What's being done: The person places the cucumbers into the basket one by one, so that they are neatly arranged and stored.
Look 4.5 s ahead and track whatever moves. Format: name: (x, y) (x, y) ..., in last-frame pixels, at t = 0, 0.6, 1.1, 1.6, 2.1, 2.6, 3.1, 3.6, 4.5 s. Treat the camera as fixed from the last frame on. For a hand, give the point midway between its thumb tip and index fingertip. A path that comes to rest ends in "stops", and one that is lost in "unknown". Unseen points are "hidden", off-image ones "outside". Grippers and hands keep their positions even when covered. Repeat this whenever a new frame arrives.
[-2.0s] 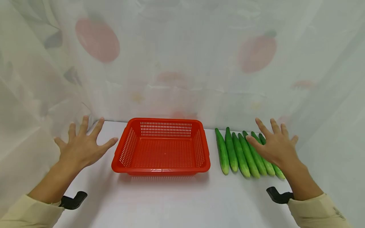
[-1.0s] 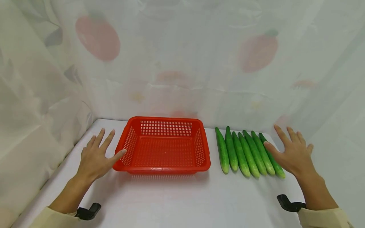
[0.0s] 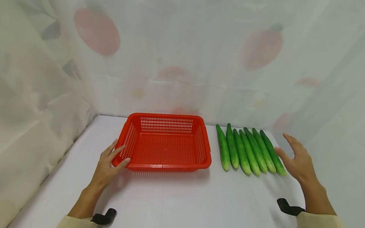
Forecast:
dark green cucumber: (273, 153) (273, 153) (273, 153) (273, 153) (272, 153) (281, 149) (276, 138) (261, 131) (234, 130)
right hand: (279, 142) (286, 149) (281, 155) (278, 163) (280, 165) (291, 161) (289, 151) (281, 146) (257, 141)

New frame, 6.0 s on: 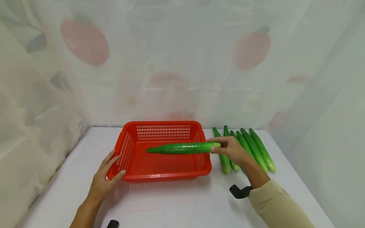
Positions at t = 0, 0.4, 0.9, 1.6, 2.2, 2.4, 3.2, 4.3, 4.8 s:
dark green cucumber: (184, 148) (174, 155) (166, 164) (165, 168) (162, 171) (164, 168) stops
right hand: (205, 146) (194, 150) (182, 156) (176, 162) (174, 164) (173, 164) (181, 152) (216, 151) (229, 149)

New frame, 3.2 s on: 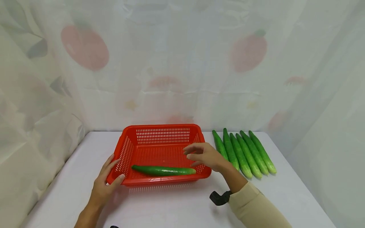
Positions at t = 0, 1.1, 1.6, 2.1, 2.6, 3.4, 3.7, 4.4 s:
right hand: (181, 155) (215, 153) (228, 151) (244, 149) (261, 147) (269, 146) (271, 148) (270, 154)

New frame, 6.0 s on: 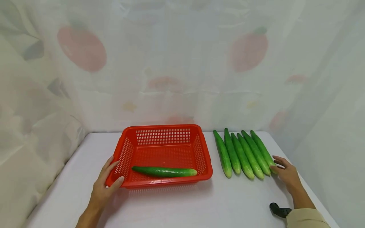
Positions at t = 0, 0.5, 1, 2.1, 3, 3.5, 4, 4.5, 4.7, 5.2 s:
light green cucumber: (264, 151) (264, 151) (264, 151) (273, 147) (263, 136) (252, 131) (239, 132) (220, 141) (213, 144) (194, 153)
right hand: (269, 162) (270, 163) (270, 164) (284, 159) (278, 148) (272, 144) (260, 143) (242, 147) (235, 148) (217, 153)

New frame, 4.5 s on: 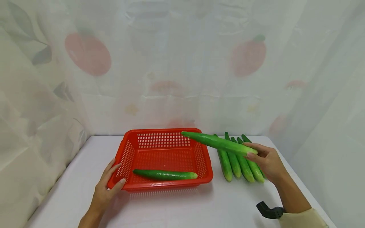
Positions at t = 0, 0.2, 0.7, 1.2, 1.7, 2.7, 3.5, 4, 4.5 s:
light green cucumber: (221, 144) (213, 147) (195, 156) (183, 162) (173, 170) (169, 175) (165, 176) stops
right hand: (242, 150) (235, 151) (217, 156) (204, 160) (192, 165) (180, 171) (181, 167) (187, 162) (201, 159)

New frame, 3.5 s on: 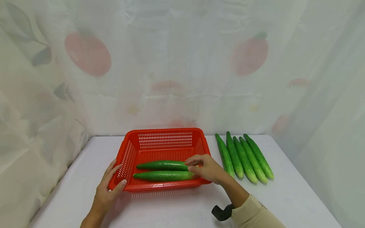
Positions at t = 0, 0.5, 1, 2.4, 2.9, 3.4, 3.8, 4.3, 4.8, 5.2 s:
right hand: (182, 167) (189, 163) (202, 160) (244, 152) (260, 151) (268, 153) (270, 155) (270, 161) (270, 165) (267, 167)

